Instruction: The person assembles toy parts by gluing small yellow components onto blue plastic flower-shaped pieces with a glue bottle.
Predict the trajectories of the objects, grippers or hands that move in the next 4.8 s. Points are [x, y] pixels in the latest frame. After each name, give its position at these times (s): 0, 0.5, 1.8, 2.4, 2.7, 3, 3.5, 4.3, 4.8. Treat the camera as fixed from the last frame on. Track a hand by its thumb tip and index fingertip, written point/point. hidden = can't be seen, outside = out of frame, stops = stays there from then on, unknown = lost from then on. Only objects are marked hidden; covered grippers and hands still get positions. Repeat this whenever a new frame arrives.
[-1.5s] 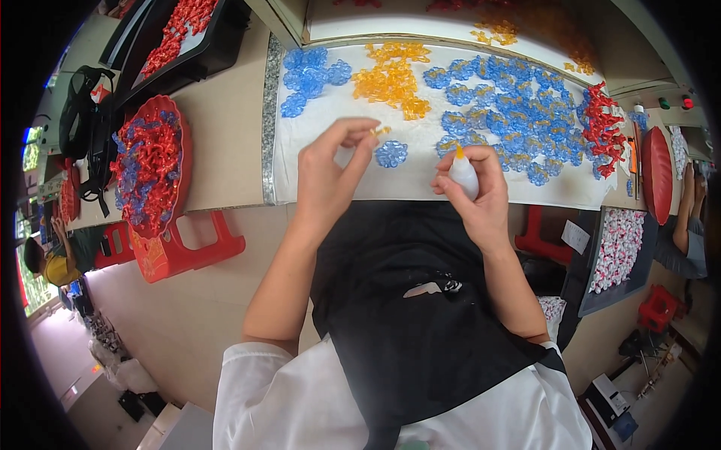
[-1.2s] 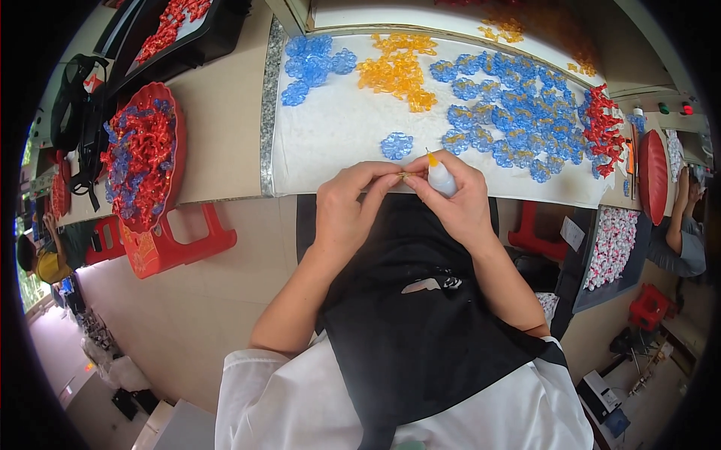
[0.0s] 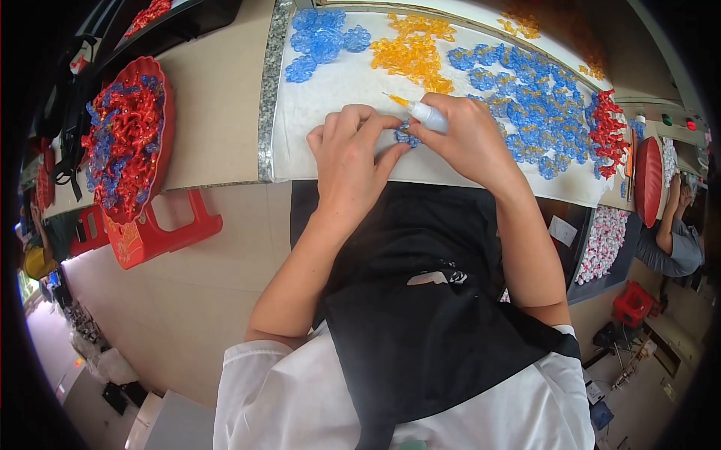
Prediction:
white glue bottle with yellow nozzle: [424, 114] [420, 110] [409, 119] [409, 122] [405, 120] [519, 135] [548, 164] [532, 167] [485, 176]
blue plastic flower piece: [407, 133] [408, 134] [401, 138] [401, 138] [400, 136] [422, 89] [449, 36] [449, 54] [449, 54]
left hand: [400, 149]/[394, 127] [399, 149]/[394, 127] [394, 149]/[390, 126] [392, 152]/[387, 127] [393, 150]/[388, 125] [409, 105]/[406, 79] [443, 44]/[443, 29] [433, 88]/[433, 57] [352, 58]/[352, 44]
right hand: [412, 128]/[422, 120] [412, 126]/[418, 116] [408, 130]/[412, 116] [408, 130]/[414, 119] [407, 129]/[414, 118] [488, 122]/[497, 111] [525, 149]/[533, 140] [506, 153]/[514, 143] [457, 170]/[466, 158]

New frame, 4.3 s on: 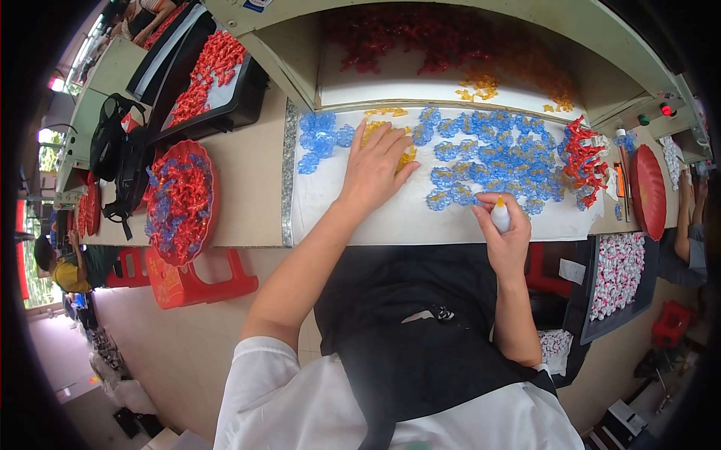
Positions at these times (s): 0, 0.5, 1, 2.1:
white glue bottle with yellow nozzle: [500, 216] [457, 232] [450, 229] [423, 222]
blue plastic flower piece: [345, 136] [340, 144] [335, 152] hidden
left hand: [413, 164]/[409, 139] [348, 148]/[347, 137] [334, 167]/[337, 143] unknown
right hand: [474, 209]/[481, 199] [433, 231]/[440, 219] [429, 234]/[436, 217] [409, 233]/[422, 214]

